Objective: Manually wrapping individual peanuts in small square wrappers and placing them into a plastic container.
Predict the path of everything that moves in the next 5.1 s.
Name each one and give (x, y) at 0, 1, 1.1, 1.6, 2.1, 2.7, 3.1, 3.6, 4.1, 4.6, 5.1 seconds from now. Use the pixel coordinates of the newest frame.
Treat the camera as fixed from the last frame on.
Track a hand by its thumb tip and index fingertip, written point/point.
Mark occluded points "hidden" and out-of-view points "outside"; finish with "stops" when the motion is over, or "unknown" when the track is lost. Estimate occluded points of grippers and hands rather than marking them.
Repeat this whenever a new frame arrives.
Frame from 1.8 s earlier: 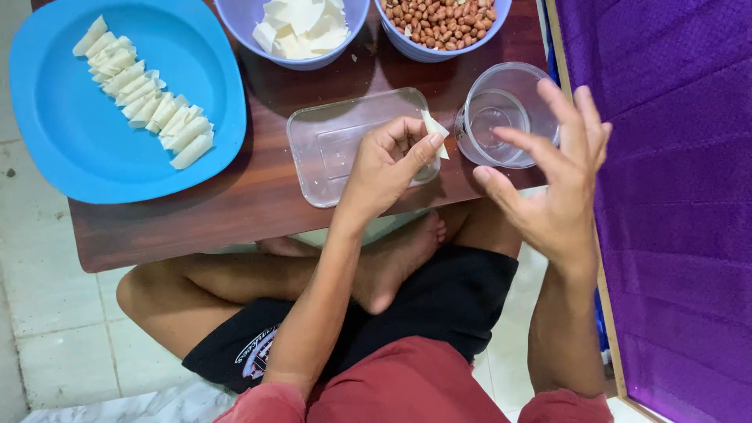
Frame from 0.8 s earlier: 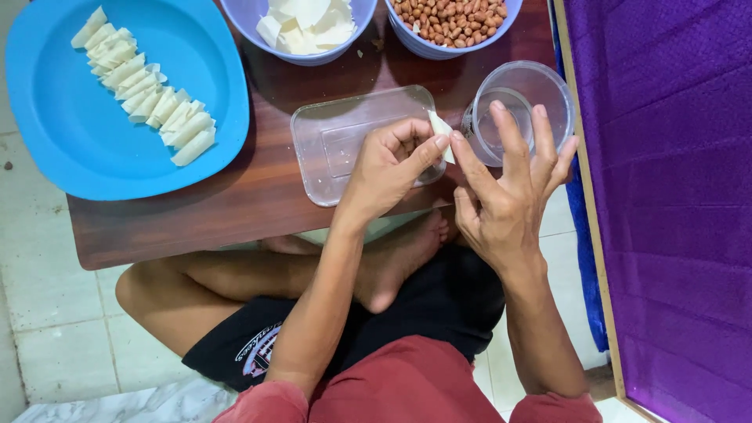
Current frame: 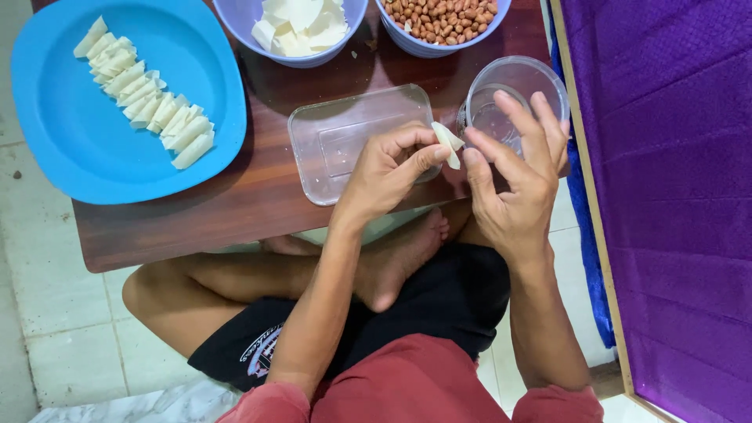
rolled white wrapper: (448, 141) (450, 144) (451, 144) (450, 145) (444, 139) (438, 144) (436, 147) (435, 152) stops
right hand: (465, 152)/(462, 133) (460, 151)/(462, 147) (459, 150)/(463, 148) (459, 154)/(463, 154) (459, 163)/(450, 142) (455, 173)/(443, 152) (453, 176)/(443, 157) (454, 175)/(446, 162) (458, 171)/(450, 159) (452, 178)/(443, 160) (451, 175)/(444, 166)

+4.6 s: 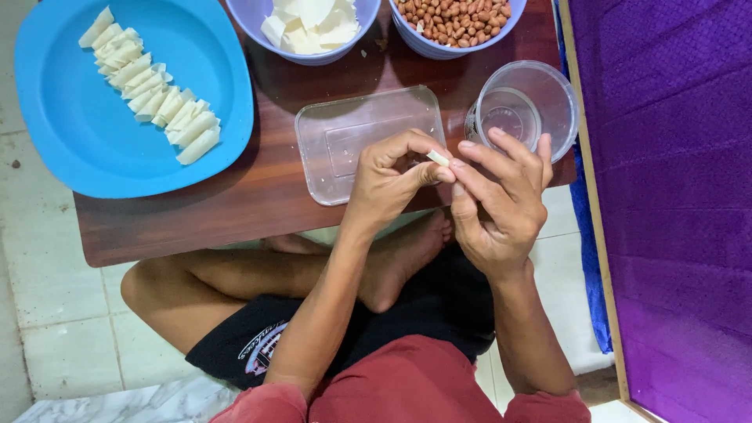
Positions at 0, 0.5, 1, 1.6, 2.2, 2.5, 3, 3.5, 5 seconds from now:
rolled white wrapper: (438, 159) (438, 157) (441, 161) (434, 153) (261, 202) (136, 177) (79, 122) hidden hidden
purple bowl of wrappers: (304, 19) (304, 19) (304, 19) (304, 19) (304, 19) (304, 19) (304, 19) (304, 19) (273, 50)
left hand: (450, 173)/(445, 165) (446, 170)/(441, 162) (453, 171)/(447, 158) (448, 168)/(444, 153) (267, 218)/(260, 200) (88, 187)/(88, 178) (48, 147)/(31, 122) (55, 145)/(42, 121) (211, 68)/(218, 72)
right hand: (457, 183)/(449, 166) (456, 180)/(450, 171) (462, 179)/(457, 171) (448, 175)/(445, 160) (269, 204)/(270, 197) (148, 168)/(145, 169) (102, 119)/(94, 118) (131, 111)/(94, 100) (288, 150)/(271, 136)

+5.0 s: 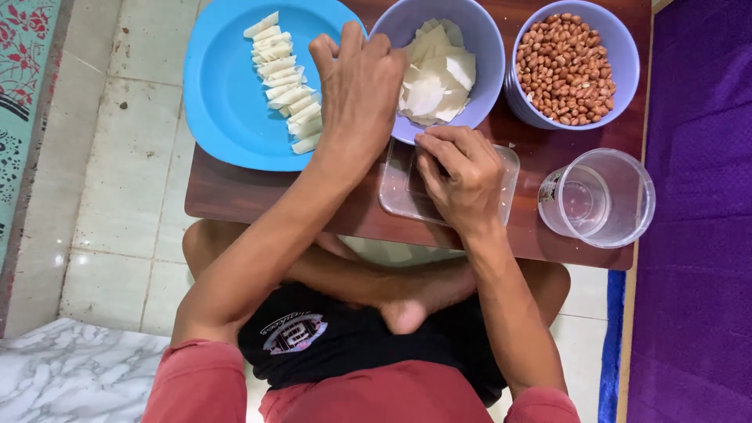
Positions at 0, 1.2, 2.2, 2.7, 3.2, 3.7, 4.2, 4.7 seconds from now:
flat square white wrapper: hidden (445, 118) (455, 167) (464, 167) (462, 174) (466, 167) (460, 170) (460, 171)
purple bowl of wrappers: (436, 69) (462, 54) stops
left hand: (394, 67)/(396, 71) (426, 123)/(443, 111) (452, 156)/(458, 151) (444, 155)/(468, 151) (462, 169)/(466, 171) (461, 166)/(456, 181) (452, 168)/(457, 161) (445, 163)/(459, 156)
right hand: (424, 152)/(421, 137) (467, 131)/(481, 91) (467, 167)/(468, 158) (474, 172)/(474, 162) (477, 163)/(469, 170) (492, 164)/(482, 163) (471, 171)/(487, 148) (472, 170)/(477, 154)

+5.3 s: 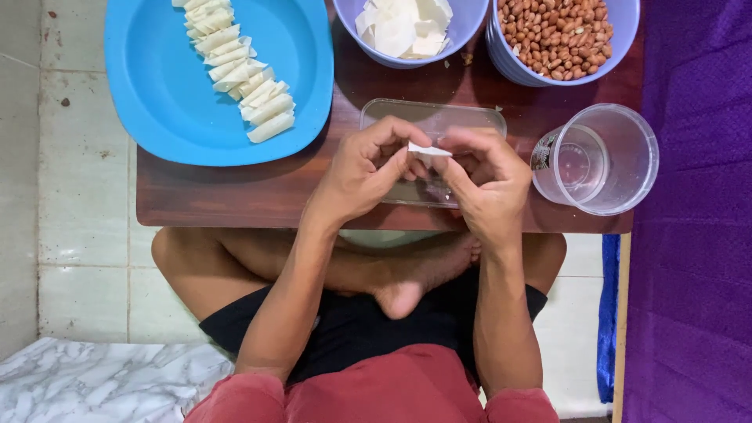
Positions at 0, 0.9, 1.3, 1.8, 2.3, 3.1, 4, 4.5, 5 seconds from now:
flat square white wrapper: (429, 152) (422, 154) (432, 154) (432, 156) (428, 164) (430, 150) (429, 151) (433, 146) (440, 165)
left hand: (413, 148)/(428, 138) (418, 149)/(426, 145) (418, 142)/(428, 129) (419, 142)/(431, 131) (424, 152)/(432, 140) (409, 142)/(427, 131) (416, 148)/(427, 128) (421, 158)/(436, 119) (431, 160)/(443, 126)
right hand: (435, 155)/(444, 139) (435, 157)/(458, 119) (451, 142)/(446, 132) (446, 147)/(455, 121) (444, 153)/(460, 127) (431, 161)/(446, 132) (448, 151)/(448, 143) (443, 158)/(447, 142) (442, 161)/(447, 161)

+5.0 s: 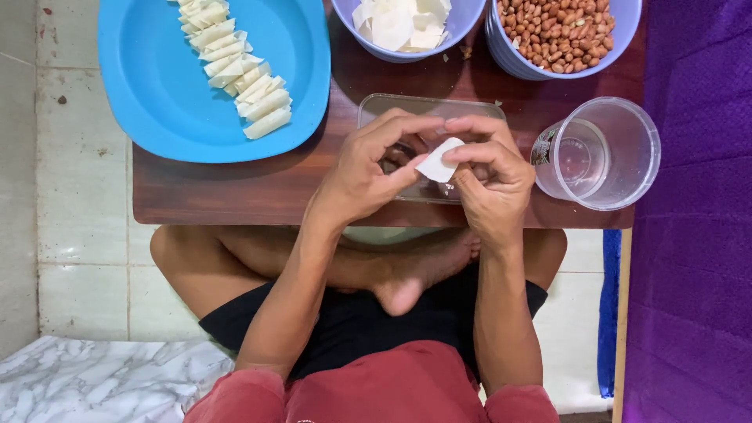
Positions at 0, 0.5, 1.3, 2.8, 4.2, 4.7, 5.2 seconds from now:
flat square white wrapper: (441, 161) (433, 140) (428, 148) (432, 146) (414, 147) (415, 154) (428, 142)
left hand: (432, 156)/(443, 121) (433, 163)/(439, 138) (429, 155)/(434, 144) (424, 142)/(432, 126) (428, 150)/(431, 150) (429, 159)/(433, 154) (421, 138)/(432, 143)
right hand: (443, 157)/(447, 157) (442, 153)/(455, 128) (443, 149)/(455, 122) (442, 147)/(448, 130) (443, 144)/(444, 136) (441, 147)/(445, 132) (429, 147)/(435, 134)

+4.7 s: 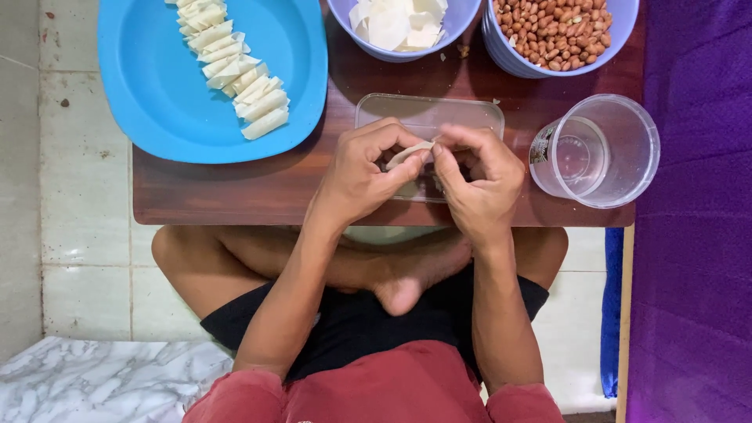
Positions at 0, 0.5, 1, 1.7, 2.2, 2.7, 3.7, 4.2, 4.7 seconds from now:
flat square white wrapper: (410, 153) (424, 140) (425, 151) (417, 157) (416, 149) (426, 134) (432, 145) (434, 141) (424, 160)
left hand: (425, 157)/(428, 153) (416, 137)/(427, 141) (417, 140)/(423, 133) (419, 139)/(420, 125) (413, 130)/(420, 129) (413, 133)/(423, 121) (426, 153)/(426, 105) (418, 146)/(426, 98) (395, 129)/(407, 88)
right hand: (437, 146)/(441, 130) (424, 145)/(431, 132) (430, 147)/(435, 126) (427, 149)/(430, 139) (414, 162)/(439, 115) (437, 142)/(438, 132) (445, 142)/(455, 112) (451, 136)/(461, 115) (449, 132)/(455, 126)

